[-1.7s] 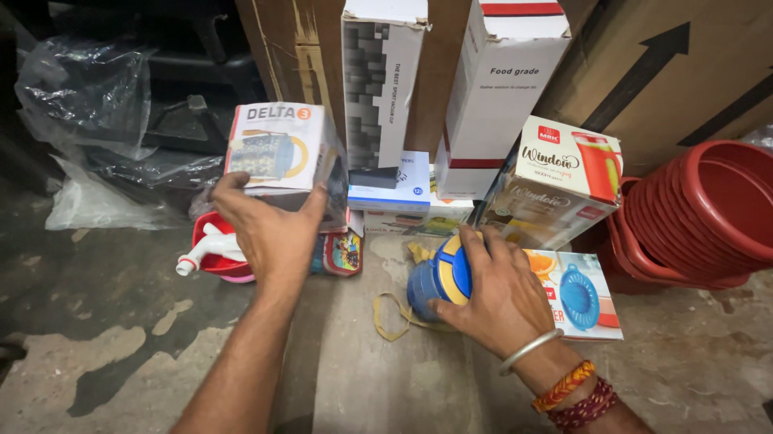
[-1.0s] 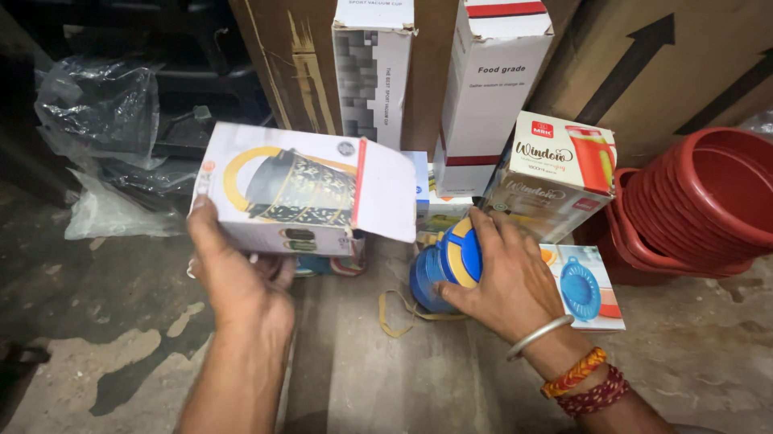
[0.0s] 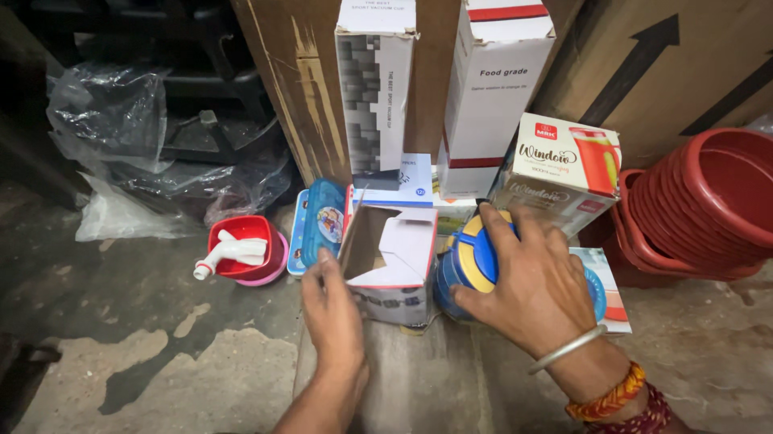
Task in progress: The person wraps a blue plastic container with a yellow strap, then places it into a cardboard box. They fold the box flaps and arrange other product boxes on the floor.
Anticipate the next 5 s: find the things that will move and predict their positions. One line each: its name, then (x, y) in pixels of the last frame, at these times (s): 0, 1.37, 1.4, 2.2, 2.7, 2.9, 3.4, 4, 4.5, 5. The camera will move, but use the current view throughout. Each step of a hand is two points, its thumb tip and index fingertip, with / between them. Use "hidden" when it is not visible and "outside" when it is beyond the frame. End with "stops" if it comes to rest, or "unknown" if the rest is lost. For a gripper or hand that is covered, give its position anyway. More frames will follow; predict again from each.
white Delta cardboard product box: (389, 263) (395, 269) (397, 269) (391, 259) (397, 264) (398, 261) (399, 260) (372, 248) (392, 271) (394, 296)
blue plastic container with yellow strap: (469, 263) (480, 252) (479, 252) (512, 238) (511, 206) (516, 200) (506, 189) (488, 200) (472, 210) (454, 226)
left hand: (328, 257)/(338, 264) (375, 259)/(345, 236) (381, 260)/(350, 235) (419, 288)/(378, 235) (426, 302)/(412, 252) (421, 304)/(409, 265) (406, 312)/(436, 277) (408, 312)/(437, 274) (421, 313)/(416, 286) (367, 272)/(365, 247)
right hand: (461, 293)/(485, 202) (475, 285)/(501, 194) (475, 286)/(501, 194) (522, 261)/(561, 158) (521, 219)/(589, 139) (524, 212)/(601, 132) (503, 216)/(588, 122) (550, 186)/(530, 139) (480, 233)/(529, 134) (463, 286)/(470, 165)

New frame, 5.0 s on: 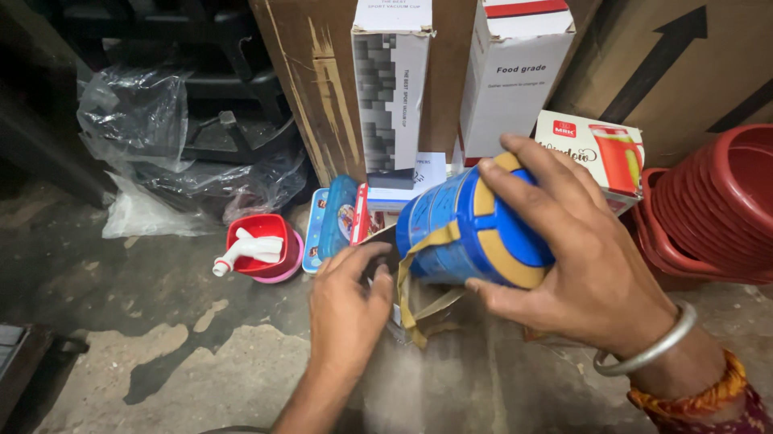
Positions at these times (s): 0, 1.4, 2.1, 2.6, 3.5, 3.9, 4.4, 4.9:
white Delta cardboard product box: (408, 295) (410, 299) (423, 306) (420, 305) (415, 300) (413, 304) (422, 308) (427, 304)
blue plastic container with yellow strap: (471, 227) (438, 263) (428, 271) (435, 270) (448, 248) (445, 257) (449, 256) (432, 262)
left hand: (381, 271)/(380, 246) (370, 283)/(377, 240) (377, 283)/(380, 242) (379, 281)/(386, 242) (394, 286)/(392, 244) (395, 283)/(393, 247) (390, 284)/(383, 246) (381, 278)/(371, 245)
right hand: (480, 287)/(489, 165) (455, 301)/(449, 201) (440, 282)/(449, 231) (417, 317)/(434, 221) (423, 267)/(472, 199) (412, 279)/(464, 206) (457, 302)/(492, 199) (485, 277)/(496, 245)

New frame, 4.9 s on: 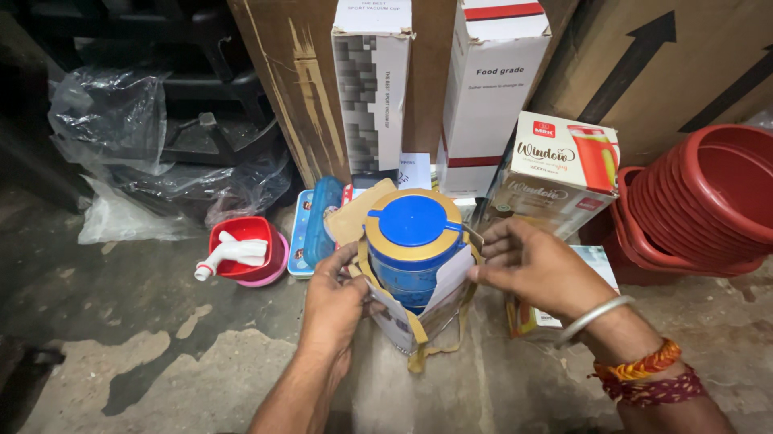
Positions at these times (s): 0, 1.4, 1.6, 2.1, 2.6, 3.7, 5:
white Delta cardboard product box: (413, 304) (411, 294) (409, 291) (405, 285) (410, 282) (408, 284) (417, 287)
blue plastic container with yellow strap: (413, 247) (413, 247) (413, 247) (403, 262) (411, 269) (402, 260) (412, 272)
left hand: (366, 280)/(356, 246) (366, 280)/(358, 243) (364, 277)/(357, 243) (361, 277)/(350, 240) (368, 281)/(363, 242) (375, 272)/(376, 226) (379, 257)/(385, 244)
right hand: (469, 276)/(480, 244) (473, 262)/(483, 266) (487, 252)/(492, 243) (484, 288)/(496, 248) (557, 213)/(514, 91) (483, 262)/(476, 238) (452, 256)/(450, 217)

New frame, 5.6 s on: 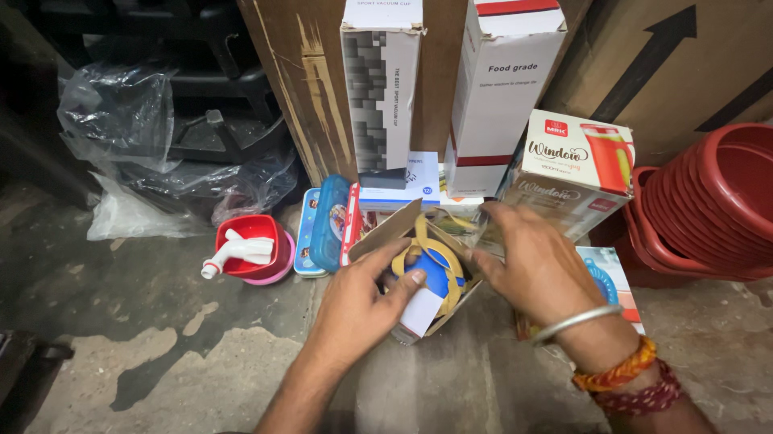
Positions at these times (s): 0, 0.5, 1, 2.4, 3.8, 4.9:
white Delta cardboard product box: (423, 287) (426, 280) (428, 275) (416, 283) (419, 279) (425, 268)
blue plastic container with yellow strap: (430, 270) (429, 265) (426, 257) (417, 250) (416, 264) (429, 266)
left hand: (419, 276)/(405, 240) (413, 274)/(407, 240) (418, 279)/(402, 228) (398, 243)/(404, 236) (359, 249)/(348, 251) (415, 257)/(408, 237)
right hand: (477, 253)/(488, 212) (488, 259)/(486, 221) (493, 250)/(486, 230) (440, 257)/(432, 231) (498, 322)/(493, 311) (465, 264)/(458, 263)

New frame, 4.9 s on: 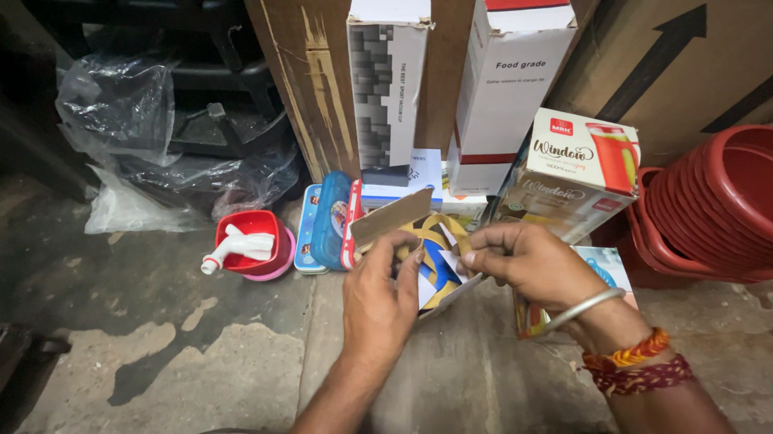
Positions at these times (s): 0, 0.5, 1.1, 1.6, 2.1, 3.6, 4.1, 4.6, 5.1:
blue plastic container with yellow strap: (432, 263) (427, 259) (429, 260) (427, 250) (449, 245) hidden (451, 242) (453, 245) (442, 250)
left hand: (419, 253)/(412, 233) (428, 257)/(426, 245) (429, 266)/(429, 253) (416, 266)/(416, 253) (429, 247)/(439, 233) (462, 249)/(445, 233) (442, 249)/(437, 219) (445, 240)/(444, 227) (458, 234)/(449, 223)
right hand: (469, 262)/(461, 261) (449, 262)/(440, 263) (452, 266)/(474, 270) (511, 245)/(507, 234) (490, 256)/(494, 226) (491, 256)/(473, 230) (489, 252)/(479, 223) (487, 253)/(477, 223) (486, 249)/(484, 220)

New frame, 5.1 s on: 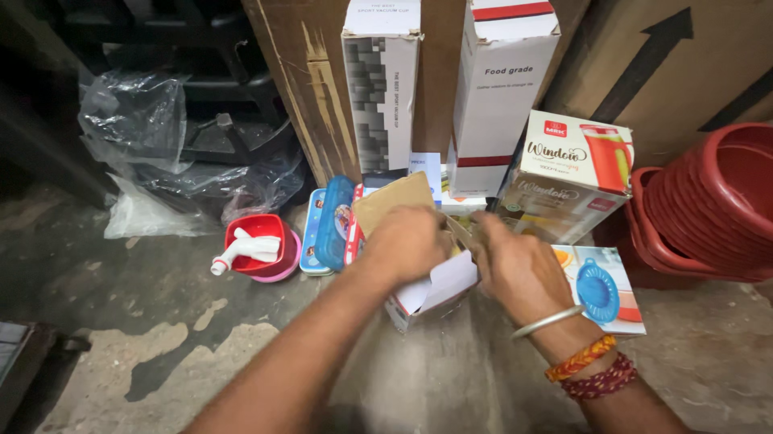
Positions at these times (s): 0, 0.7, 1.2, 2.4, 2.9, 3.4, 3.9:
white Delta cardboard product box: (429, 271) (420, 271) (417, 272) (412, 260) (418, 250) (427, 279) (429, 275)
blue plastic container with yellow strap: (435, 249) (416, 257) (416, 257) hidden hidden hidden hidden
left hand: (451, 234)/(444, 224) (370, 251)/(356, 219) (386, 269)/(382, 231) (428, 299)/(388, 241) (375, 240)/(354, 257) (394, 284)/(399, 289) (390, 281)/(398, 287)
right hand: (478, 249)/(477, 221) (478, 266)/(460, 225) (466, 300)/(471, 283) (437, 272)/(447, 253) (469, 243)/(473, 239) (456, 267)/(489, 240) (395, 334)/(411, 273)

